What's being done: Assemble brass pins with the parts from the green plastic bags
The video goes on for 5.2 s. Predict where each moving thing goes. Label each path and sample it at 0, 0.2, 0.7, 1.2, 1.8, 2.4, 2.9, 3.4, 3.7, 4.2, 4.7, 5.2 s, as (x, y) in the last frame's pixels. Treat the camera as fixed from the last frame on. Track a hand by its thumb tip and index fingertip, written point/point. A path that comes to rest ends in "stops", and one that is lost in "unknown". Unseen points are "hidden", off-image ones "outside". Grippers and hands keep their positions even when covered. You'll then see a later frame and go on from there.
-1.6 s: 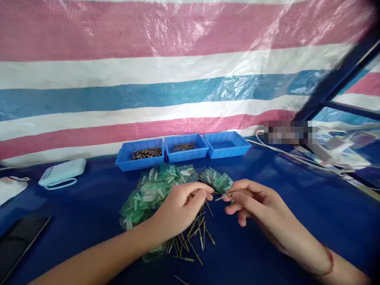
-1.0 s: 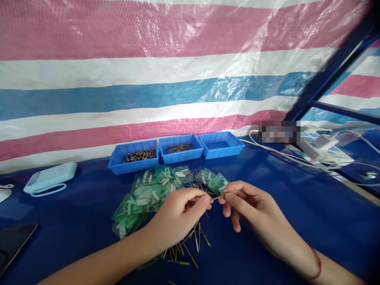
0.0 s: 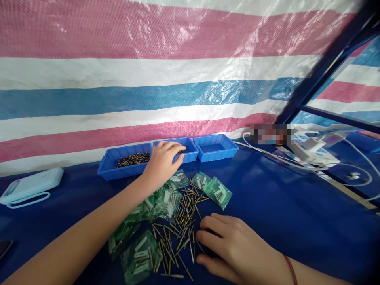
brass pin: hidden hidden hidden hidden hidden hidden (202, 230) (202, 219) (202, 218) (196, 187) (191, 163) hidden
left hand: (182, 154)/(186, 149) (186, 187)/(194, 185) (191, 215)/(194, 208) (193, 213)/(195, 214) (203, 210)/(201, 226) (186, 182)/(194, 172) (201, 234)/(201, 231) (194, 220)/(197, 221) (193, 220)/(197, 224) (205, 230)/(202, 225) (185, 163)/(188, 164) (181, 177)/(185, 174)
right hand: (199, 253)/(202, 248) (202, 241)/(200, 246) (205, 212)/(209, 233) (206, 218)/(203, 211) (213, 225)/(209, 214) (201, 252)/(200, 258) (209, 233)/(203, 237) (206, 225)/(201, 227) (207, 220)/(200, 216) (216, 227)/(201, 220) (214, 215)/(209, 195) (217, 246)/(220, 252)

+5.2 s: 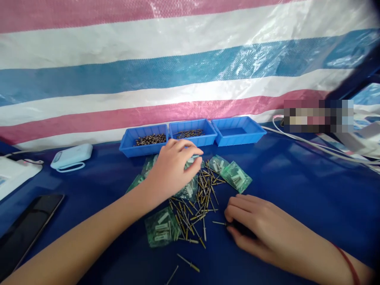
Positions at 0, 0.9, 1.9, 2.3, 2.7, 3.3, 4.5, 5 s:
left hand: (199, 159)/(203, 155) (207, 219)/(215, 221) (203, 140)/(207, 138) (199, 168)/(204, 166) (201, 209)/(213, 211) (205, 215)/(213, 213) (200, 145)/(201, 150) (201, 147)/(200, 142)
right hand: (232, 226)/(235, 232) (226, 220)/(228, 223) (225, 251)/(210, 228) (211, 263)/(200, 249) (213, 239)/(207, 239) (222, 220)/(217, 225) (272, 160)/(268, 147) (325, 131)/(329, 132)

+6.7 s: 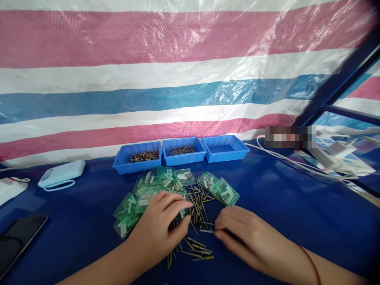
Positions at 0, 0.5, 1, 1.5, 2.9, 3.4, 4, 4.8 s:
brass pin with white sleeve: (207, 231) (206, 201) (205, 194) hidden hidden hidden hidden hidden
left hand: (187, 215)/(194, 207) (200, 199)/(204, 198) (199, 194)/(201, 198) (182, 157)/(184, 152) (209, 201)/(211, 201) (210, 203)/(215, 197) (212, 202)/(217, 201) (200, 177)/(201, 182)
right hand: (218, 231)/(219, 239) (206, 197)/(207, 211) (213, 199)/(208, 190) (215, 252)/(216, 252) (219, 203)/(215, 201) (219, 202)/(215, 209) (218, 198)/(221, 219) (240, 165)/(235, 154)

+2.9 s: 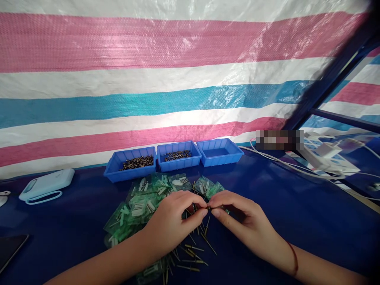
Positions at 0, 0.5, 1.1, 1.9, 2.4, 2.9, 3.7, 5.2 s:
left hand: (204, 210)/(207, 209) (206, 211)/(211, 205) (208, 211)/(212, 209) (195, 184)/(197, 189) (183, 161)/(184, 155) (182, 161)/(184, 155) (182, 162)/(184, 158) (202, 260)/(204, 243)
right hand: (215, 211)/(211, 210) (215, 211)/(210, 218) (214, 207)/(217, 229) (234, 170)/(229, 159) unknown

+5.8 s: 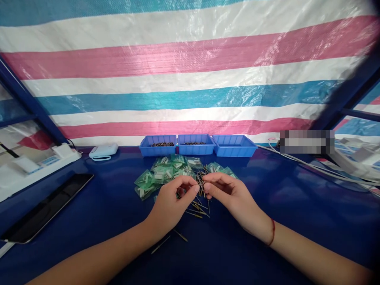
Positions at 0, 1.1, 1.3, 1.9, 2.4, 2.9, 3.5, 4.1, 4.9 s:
brass pin: hidden hidden hidden (206, 185) (205, 186) (199, 171) hidden hidden hidden
brass pin: hidden hidden hidden hidden hidden hidden hidden (208, 178) (202, 189)
left hand: (196, 188)/(198, 189) (182, 179)/(186, 180) (184, 182)/(190, 183) (199, 195)/(206, 191) (199, 193)/(204, 190) (198, 192)/(200, 181) (182, 181)/(188, 173) (190, 189)/(196, 184) (194, 189)/(199, 190)
right hand: (205, 185)/(203, 181) (214, 180)/(205, 179) (212, 184)/(205, 184) (212, 180)/(208, 178) (211, 182)/(211, 178) (205, 173)/(203, 168) (216, 184)/(209, 184) (215, 182)/(208, 182) (205, 192)/(204, 195)

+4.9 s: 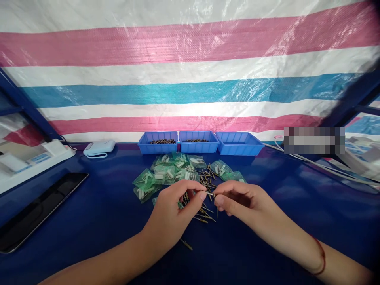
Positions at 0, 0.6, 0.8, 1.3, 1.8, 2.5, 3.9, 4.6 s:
left hand: (201, 193)/(206, 193) (189, 186)/(194, 178) (190, 189)/(197, 182) (201, 199)/(208, 192) (204, 202)/(210, 198) (192, 190)/(198, 182) (200, 198)/(208, 193) (200, 196)/(207, 195)
right hand: (214, 197)/(212, 200) (211, 139)/(210, 133) (224, 174)/(217, 175) (218, 188)/(219, 191) (217, 189)/(219, 195) (210, 137)/(206, 132) (218, 179)/(211, 179) (216, 181)/(211, 184)

